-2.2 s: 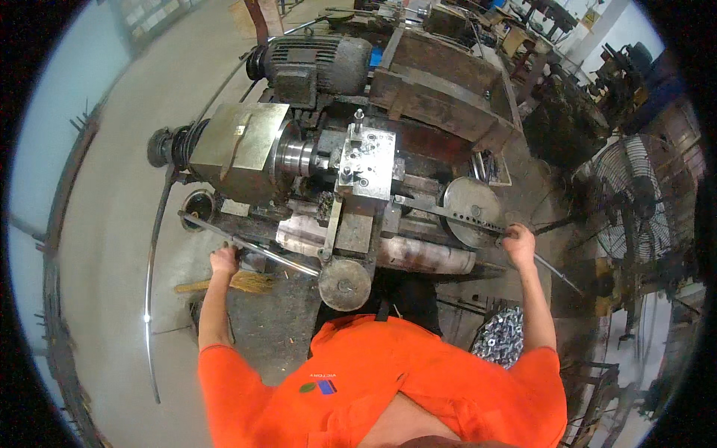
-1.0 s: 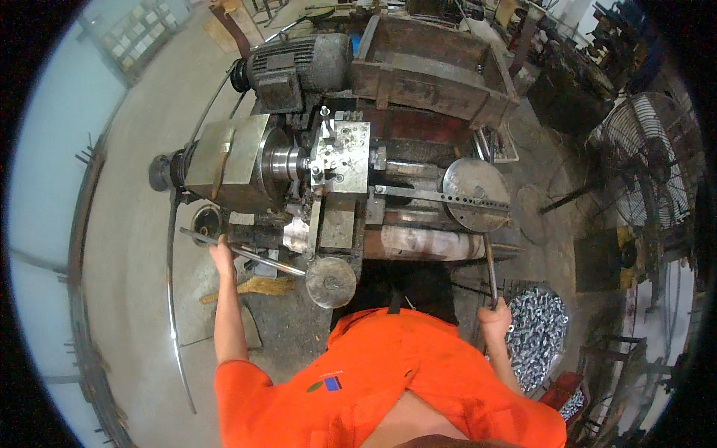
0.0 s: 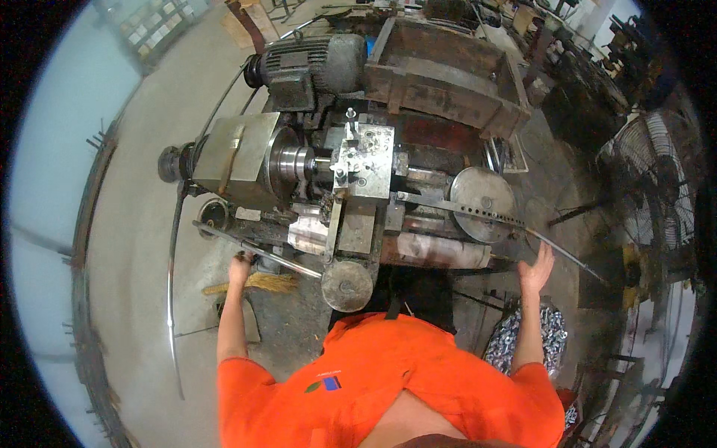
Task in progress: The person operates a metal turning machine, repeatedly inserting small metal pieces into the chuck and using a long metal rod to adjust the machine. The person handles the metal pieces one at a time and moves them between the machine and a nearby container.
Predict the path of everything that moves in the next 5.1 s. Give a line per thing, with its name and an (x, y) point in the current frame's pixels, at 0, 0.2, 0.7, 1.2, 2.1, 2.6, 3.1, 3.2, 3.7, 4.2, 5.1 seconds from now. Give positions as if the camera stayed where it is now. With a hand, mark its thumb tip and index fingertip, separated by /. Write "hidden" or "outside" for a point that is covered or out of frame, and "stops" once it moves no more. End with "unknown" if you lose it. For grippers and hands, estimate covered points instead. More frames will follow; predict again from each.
long curved metal rod: (174, 233) (174, 233) (174, 233) (174, 233) (193, 240) (191, 225) (194, 239) stops
small shiny metal piece: (322, 164) (322, 164) (322, 164) (325, 160) (311, 166) (443, 58) (437, 65) stops
left hand: (251, 253)/(246, 254) (268, 260)/(258, 260) (273, 266)/(262, 264) (174, 277)/(165, 273) (210, 308)/(197, 309) (208, 277)/(193, 271) (296, 234)/(292, 230) (296, 235)/(292, 231) (289, 231)/(283, 226) (290, 231)/(284, 225) (369, 220)/(380, 208)
right hand: (524, 261)/(543, 241) (514, 271)/(521, 258) (503, 239)/(505, 224) (324, 172)/(324, 164) (317, 182)/(319, 171) (436, 85)/(440, 71) (518, 279)/(527, 265) (544, 303)/(550, 298) (555, 310)/(558, 311) (555, 311)/(560, 312) (401, 270)/(378, 245)

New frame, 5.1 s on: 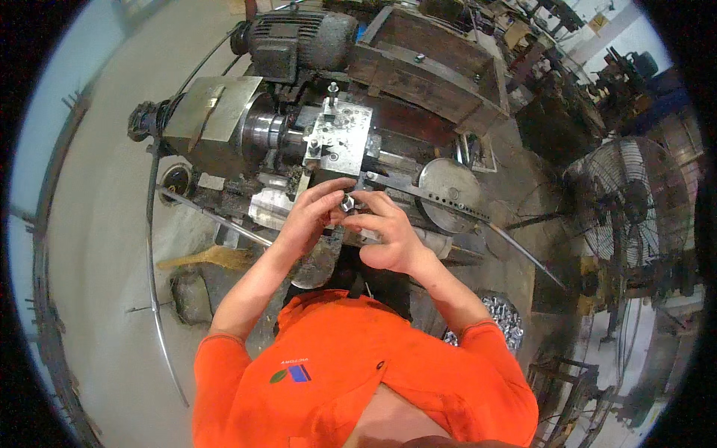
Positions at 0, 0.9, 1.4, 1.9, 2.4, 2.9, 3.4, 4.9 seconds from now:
long curved metal rod: (150, 207) (150, 207) (153, 219) (131, 205) (136, 197) stops
straight steel feed lever: (527, 254) (527, 254) (527, 254) (527, 254) (527, 254) (509, 271) (463, 283) (528, 259)
small shiny metal piece: (348, 204) (299, 131) (299, 135) (305, 134) (296, 137) stops
left hand: (340, 193)/(351, 183) (146, 247)/(136, 239) (161, 269)/(154, 271) (118, 258)/(115, 256) (224, 241)/(220, 235) (182, 204)/(187, 209) (197, 199)/(199, 202) (230, 232)/(219, 237)
right hand: (368, 246)/(347, 219) (305, 146)/(307, 143) (298, 149)/(298, 145) (303, 148)/(300, 142) (490, 224)/(490, 213) (501, 277)/(511, 268) (454, 311)/(463, 309) (472, 271)/(479, 259)

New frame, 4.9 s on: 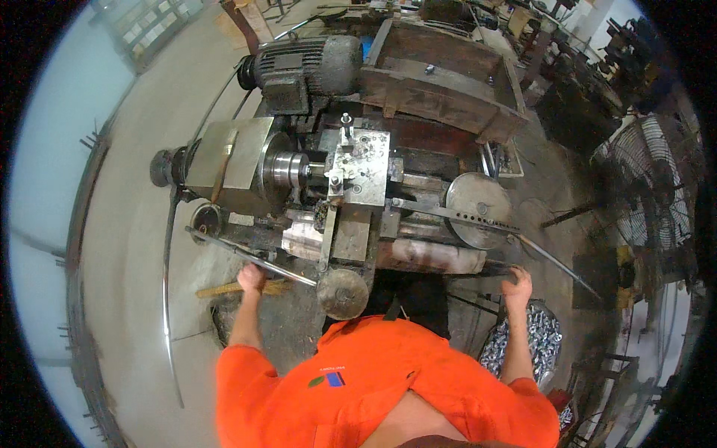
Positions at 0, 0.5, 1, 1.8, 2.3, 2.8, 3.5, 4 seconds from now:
long curved metal rod: (168, 239) (168, 239) (168, 246) (180, 250) (192, 249) stops
small shiny metal piece: (317, 170) (317, 170) (305, 168) (368, 90) hidden hidden hidden hidden
left hand: (264, 264)/(254, 269) (259, 268)/(251, 268) (166, 301)/(164, 309) (196, 296)/(193, 300) (187, 298)/(187, 296) (189, 283)/(191, 279) (187, 282)/(188, 280) (180, 281)/(183, 278)
right hand: (507, 282)/(513, 269) (493, 229)/(491, 213) (310, 194)/(315, 182) (367, 119)/(370, 109) (454, 119)/(454, 99) (544, 308)/(551, 311) (534, 304)/(540, 305) (531, 299)/(540, 301)

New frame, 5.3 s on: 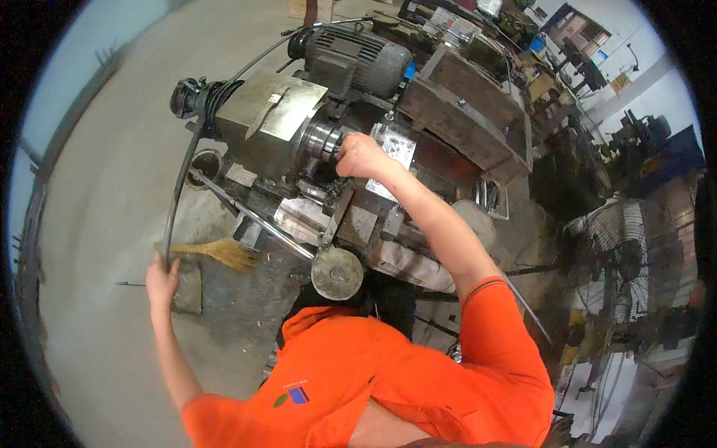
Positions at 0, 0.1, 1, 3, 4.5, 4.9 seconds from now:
long curved metal rod: (179, 187) (179, 190) (150, 178) (161, 177) (161, 177) (155, 187)
straight steel feed lever: (528, 309) (528, 309) (528, 309) (486, 310) (528, 298) (528, 298)
metal tool block carriage: (392, 155) (392, 155) (392, 155) (354, 159) (386, 160) (386, 160)
left hand: (176, 264)/(163, 257) (176, 263)/(165, 259) (122, 231)/(120, 226) (221, 191)/(219, 194) (187, 215)/(179, 208) (134, 251)/(127, 253)
right hand: (346, 167)/(347, 159) (341, 164)/(343, 159) (341, 136)/(347, 137) (483, 330)/(493, 328) (421, 192)/(418, 176) (342, 155)/(345, 150)

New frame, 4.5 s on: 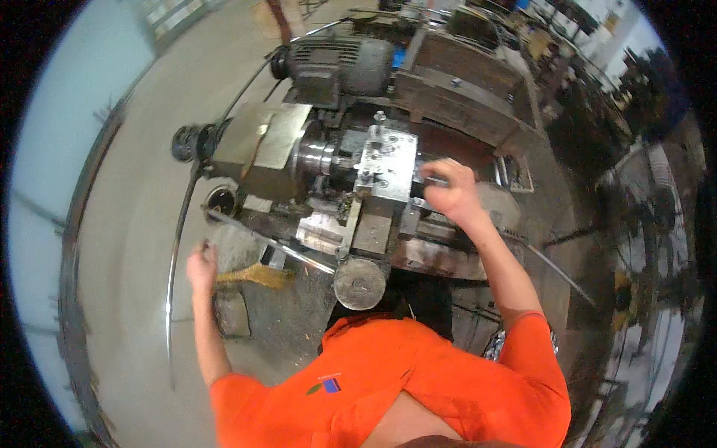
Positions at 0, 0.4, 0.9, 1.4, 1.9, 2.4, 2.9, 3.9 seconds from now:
long curved metal rod: (181, 222) (180, 227) (176, 232) (199, 241) (197, 212) (186, 218) (187, 214) (197, 218)
small shiny metal piece: (342, 161) (339, 159) (334, 159) (337, 160) (470, 82) hidden hidden hidden
left hand: (214, 249)/(206, 244) (171, 289)/(165, 292) (171, 290)/(170, 295) (211, 301)/(203, 305) (207, 256)/(206, 259) (192, 251)/(191, 254) (194, 242)/(193, 245) (204, 253)/(205, 254)
right hand: (431, 189)/(425, 173) (347, 166)/(350, 160) (342, 172)/(342, 166) (344, 171)/(348, 164) (468, 94)/(469, 89) (551, 211)/(551, 196) (527, 321)/(530, 322) (555, 283)/(548, 277)

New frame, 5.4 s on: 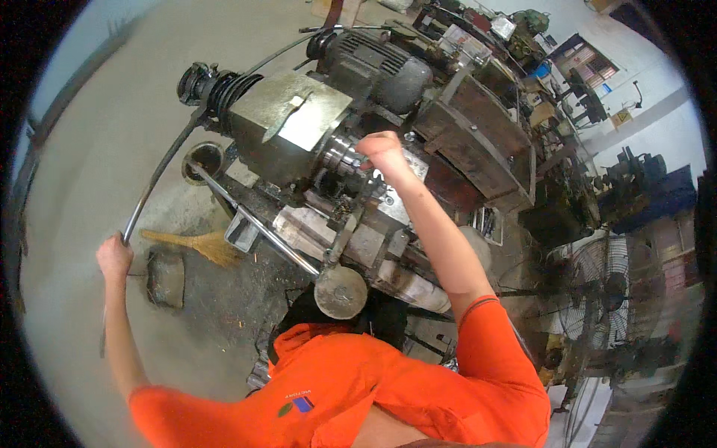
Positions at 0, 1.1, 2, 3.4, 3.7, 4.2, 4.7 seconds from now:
long curved metal rod: (158, 171) (142, 164) (159, 158) stops
steel lever with round hub: (249, 218) (249, 218) (249, 218) (232, 217) (240, 217) stops
straight steel feed lever: (522, 345) (522, 345) (506, 325) (476, 331) (512, 324) (510, 327) (515, 330)
metal tool block carriage: (403, 186) (403, 186) (368, 177) (375, 176) (381, 178) stops
small shiny metal piece: (363, 164) (366, 163) (342, 163) stops
left hand: (122, 245)/(119, 244) (100, 227)/(98, 218) (211, 211)/(205, 206) (217, 184)/(215, 186) (212, 182)/(215, 193) (243, 228)/(228, 226) (228, 234)/(220, 223)
right hand: (358, 144)/(360, 151) (368, 161)/(365, 149) (494, 325)/(503, 316) (472, 347)/(481, 342) (491, 314)/(507, 306) (478, 317)/(500, 307) (483, 274)/(493, 258)

